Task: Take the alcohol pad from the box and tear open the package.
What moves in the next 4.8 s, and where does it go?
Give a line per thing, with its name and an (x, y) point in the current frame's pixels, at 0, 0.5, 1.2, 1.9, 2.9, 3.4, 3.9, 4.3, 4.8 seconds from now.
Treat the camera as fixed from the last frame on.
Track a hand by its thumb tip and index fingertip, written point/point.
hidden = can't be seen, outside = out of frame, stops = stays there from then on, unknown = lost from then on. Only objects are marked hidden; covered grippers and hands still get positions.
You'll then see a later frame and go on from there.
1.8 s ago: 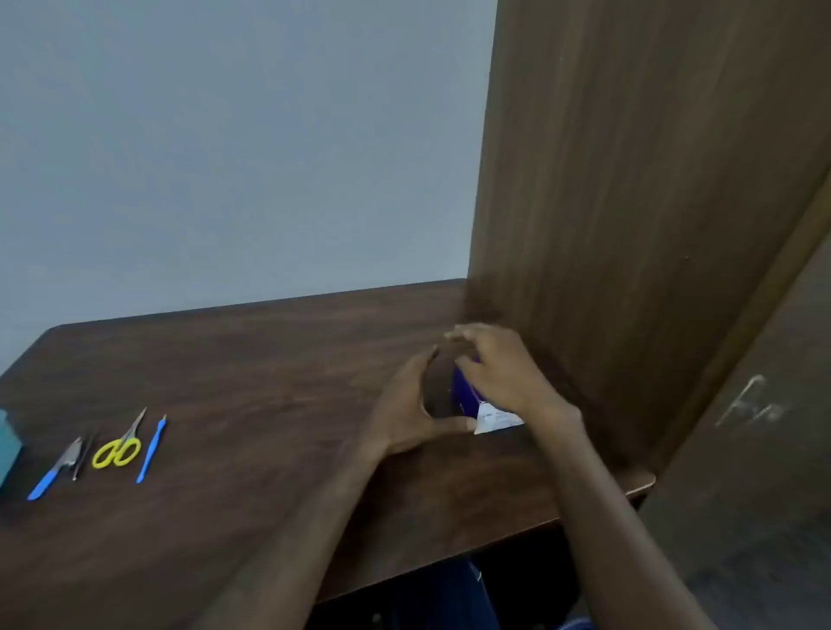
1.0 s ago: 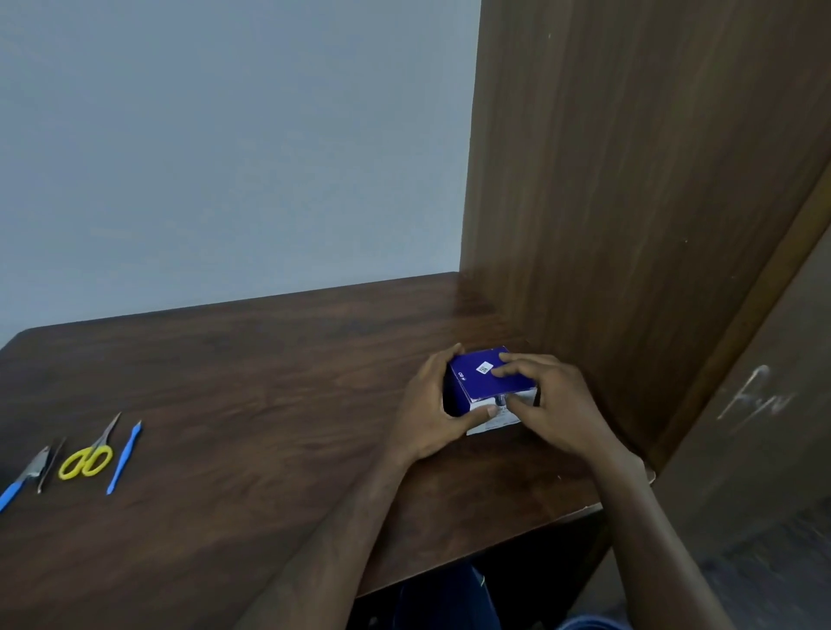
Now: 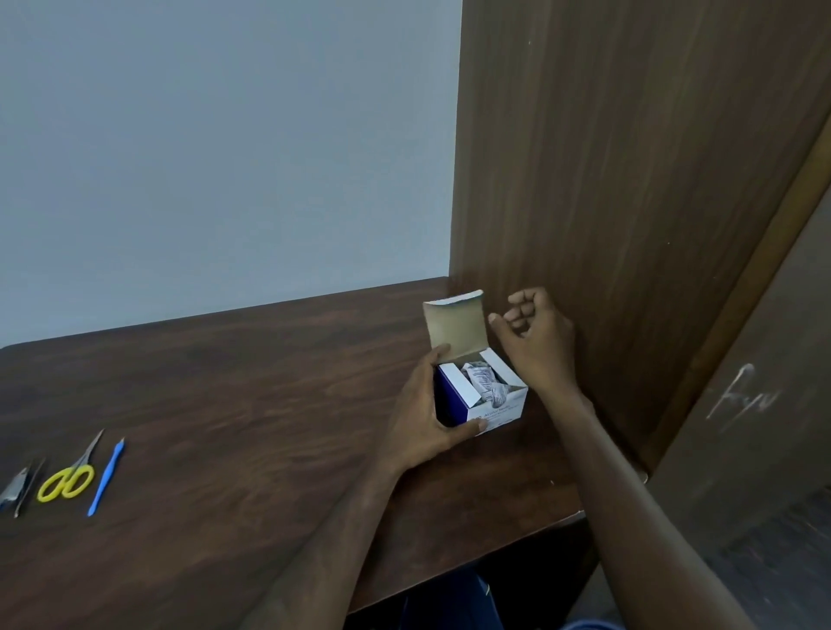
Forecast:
white printed pad packet: hidden (494, 381) (500, 324) (527, 324) (529, 337) (458, 346) (271, 372) (263, 364) (266, 367)
left hand: (487, 424)/(447, 348) (487, 425)/(436, 344) (488, 425)/(429, 338) (461, 378)/(447, 339) (482, 406)/(486, 384) (419, 358)/(425, 344) (261, 361)/(274, 361) (257, 360)/(258, 357) (255, 358)/(260, 360)
right hand: (493, 317)/(511, 307) (491, 385)/(482, 379) (514, 316)/(515, 317) (545, 321)/(547, 319) (548, 330)/(545, 325) (470, 340)/(469, 336) (284, 366)/(275, 369) (285, 356)/(276, 355) (282, 360)/(278, 363)

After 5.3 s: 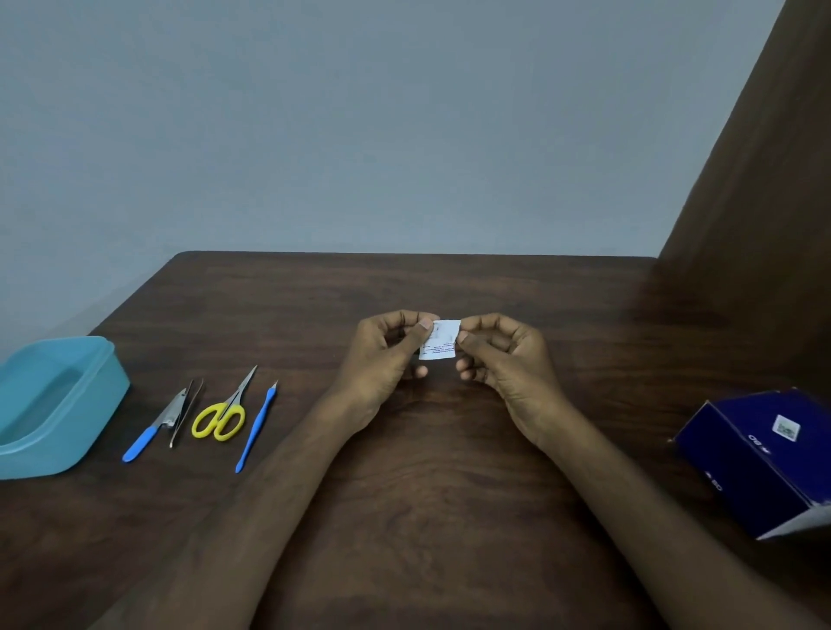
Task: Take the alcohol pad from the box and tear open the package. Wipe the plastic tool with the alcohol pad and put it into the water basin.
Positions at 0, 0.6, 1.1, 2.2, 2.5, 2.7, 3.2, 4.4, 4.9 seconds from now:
white printed pad packet: (440, 339) (443, 341) (445, 340) (475, 329) (532, 346) (566, 356) hidden (539, 339) (539, 339)
white alcohol pad: hidden hidden hidden (445, 393) (534, 326) (541, 322) (524, 327) (397, 360) (423, 337)
thin blue plastic tool: (257, 426) (257, 426) (257, 426) (257, 426) (257, 426) (257, 426) (257, 426) hidden (407, 348)
left hand: (427, 320)/(437, 323) (430, 322)/(430, 324) (432, 321)/(436, 317) (451, 329)/(455, 322) (525, 336)/(523, 349) (532, 342)/(518, 342) (410, 334)/(411, 326) (289, 378)/(281, 388) (379, 313)/(383, 318)
right hand: (459, 340)/(461, 333) (454, 347)/(463, 347) (458, 341)/(460, 342) (463, 376)/(451, 380) (553, 306)/(547, 331) (561, 308)/(549, 327) (536, 312)/(532, 331) (392, 360)/(402, 363) (423, 338)/(425, 343)

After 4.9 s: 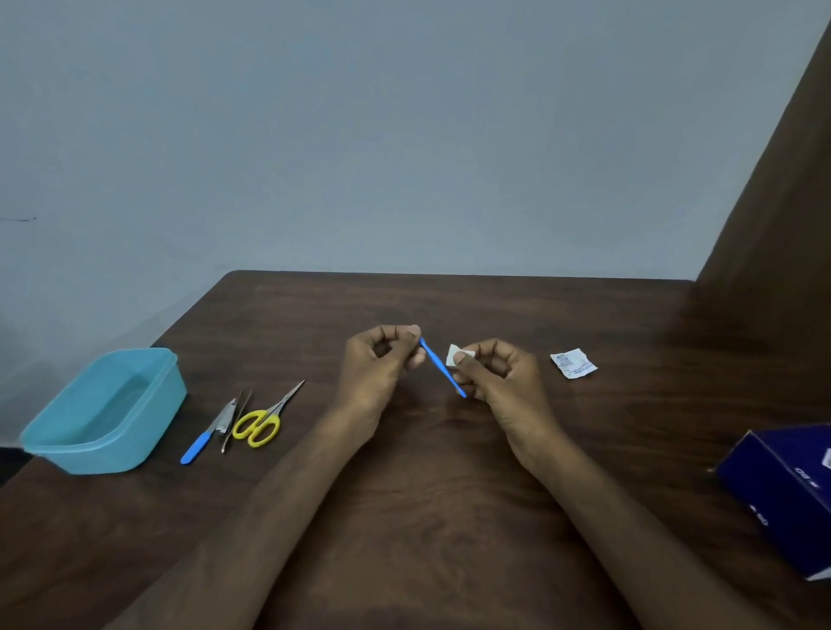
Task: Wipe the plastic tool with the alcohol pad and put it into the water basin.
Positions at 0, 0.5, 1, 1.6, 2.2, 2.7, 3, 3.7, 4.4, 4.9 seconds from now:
white alcohol pad: (457, 356) (453, 357) (484, 326) (456, 354) (481, 335) (462, 351) (460, 350) (483, 332) (496, 326) (487, 330)
thin blue plastic tool: (441, 366) (437, 356) (444, 357) (452, 368) (458, 369) (457, 361) (453, 358) (460, 366) stops
left hand: (415, 331)/(419, 337) (421, 325)/(425, 334) (443, 351)/(448, 366) (454, 361)/(455, 382) (458, 366)/(461, 383) (456, 356)/(455, 379) (451, 354)/(452, 376) (457, 364)/(461, 381) stops
right hand: (457, 357)/(459, 361) (445, 365)/(454, 366) (489, 331)/(489, 328) (478, 360)/(463, 350) (503, 343)/(487, 328) (468, 355)/(456, 354) (468, 351)/(456, 353) (491, 333)/(485, 333) (506, 326)/(503, 329) (493, 337)/(489, 337)

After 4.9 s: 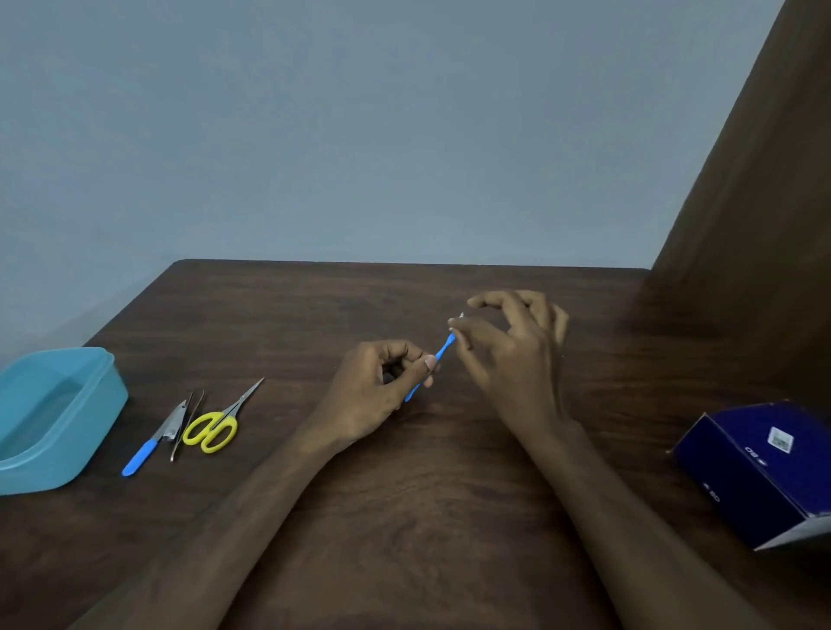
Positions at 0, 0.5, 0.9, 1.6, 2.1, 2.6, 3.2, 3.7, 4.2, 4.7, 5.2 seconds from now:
white alcohol pad: (456, 321) (456, 317) (460, 315) (443, 326) (443, 329) (434, 344) (437, 337) (448, 327) (440, 340) (437, 347) (441, 351)
thin blue plastic tool: (431, 362) (429, 360) (430, 358) (426, 360) (425, 361) (428, 359) (426, 355) (424, 361) (430, 355) (424, 338) (436, 356)
left hand: (429, 357)/(430, 377) (427, 351)/(432, 371) (426, 351)/(430, 369) (427, 351)/(425, 371) (429, 356)/(425, 368) (426, 351)/(426, 378) (422, 340)/(422, 378) (422, 344)/(423, 379) (425, 349)/(427, 365) (413, 338)/(416, 335) (416, 345)/(415, 353)
right hand: (462, 328)/(457, 328) (474, 319)/(468, 317) (476, 318)/(468, 316) (454, 335)/(446, 327) (452, 338)/(446, 336) (439, 352)/(436, 350) (445, 344)/(446, 345) (454, 339)/(454, 340) (451, 332)/(446, 337) (424, 348)/(433, 349) (434, 356)/(440, 354)

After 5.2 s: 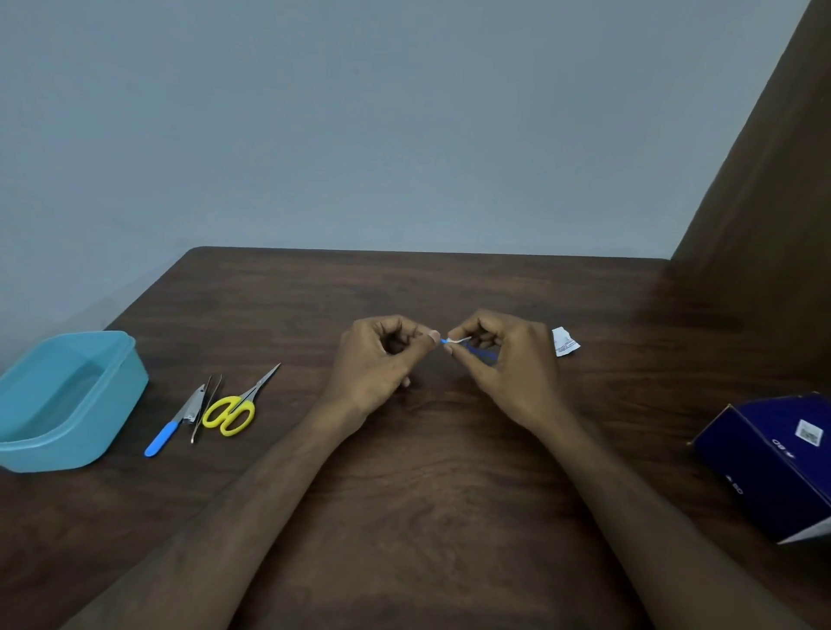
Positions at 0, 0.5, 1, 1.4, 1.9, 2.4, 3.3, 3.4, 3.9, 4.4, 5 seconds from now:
white alcohol pad: (458, 339) (455, 311) (456, 315) (449, 315) (459, 311) (484, 300) (467, 307) (470, 308) (453, 323) (452, 316) (467, 308)
thin blue plastic tool: (453, 344) (450, 311) (454, 306) (461, 309) (468, 309) (465, 314) (467, 312) (468, 312) (469, 313) (466, 303) (466, 315)
left hand: (432, 333)/(432, 341) (421, 321)/(425, 336) (423, 318)/(426, 331) (425, 319)/(430, 330) (429, 323)/(433, 331) (432, 323)/(436, 333) (434, 326)/(432, 331) (437, 328)/(435, 327) (438, 331)/(440, 336) (434, 328)/(438, 344) (447, 347)/(445, 343)
right hand: (451, 344)/(457, 342) (464, 315)/(460, 323) (469, 314)/(465, 315) (452, 317)/(459, 316) (456, 310)/(466, 313) (474, 300)/(472, 309) (461, 311)/(462, 321) (464, 309)/(466, 317) (447, 325)/(449, 318) (453, 317)/(452, 320) (464, 307)/(462, 312)

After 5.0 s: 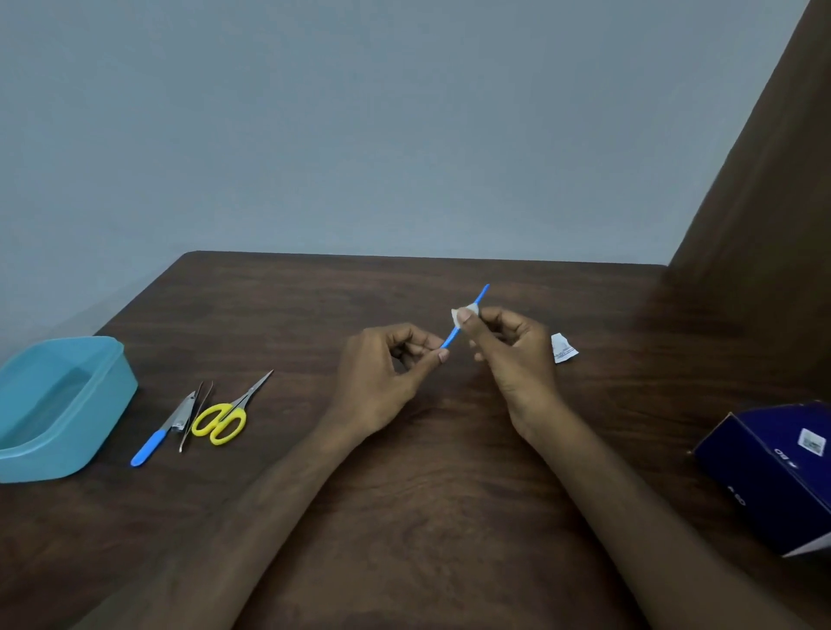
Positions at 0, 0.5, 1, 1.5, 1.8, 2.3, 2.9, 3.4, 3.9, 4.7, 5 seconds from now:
white alcohol pad: (464, 314) (444, 333) (446, 326) (444, 329) (460, 316) (448, 327) (500, 301) (455, 315) (492, 302) stops
left hand: (443, 353)/(441, 350) (436, 341)/(437, 358) (439, 346)/(433, 352) (437, 345)/(439, 347) (440, 351)/(436, 351) (441, 347)/(439, 353) (440, 346)/(436, 348) (431, 328)/(440, 353) (433, 334)/(438, 348) (435, 341)/(433, 343) (433, 331)/(437, 348)
right hand: (460, 313)/(458, 318) (444, 336)/(452, 320) (447, 330)/(449, 321) (442, 329)/(442, 331) (455, 313)/(455, 327) (446, 322)/(448, 335) (495, 299)/(479, 311) (455, 311)/(451, 327) (485, 298)/(475, 305) (475, 307)/(473, 320) (482, 298)/(471, 312)

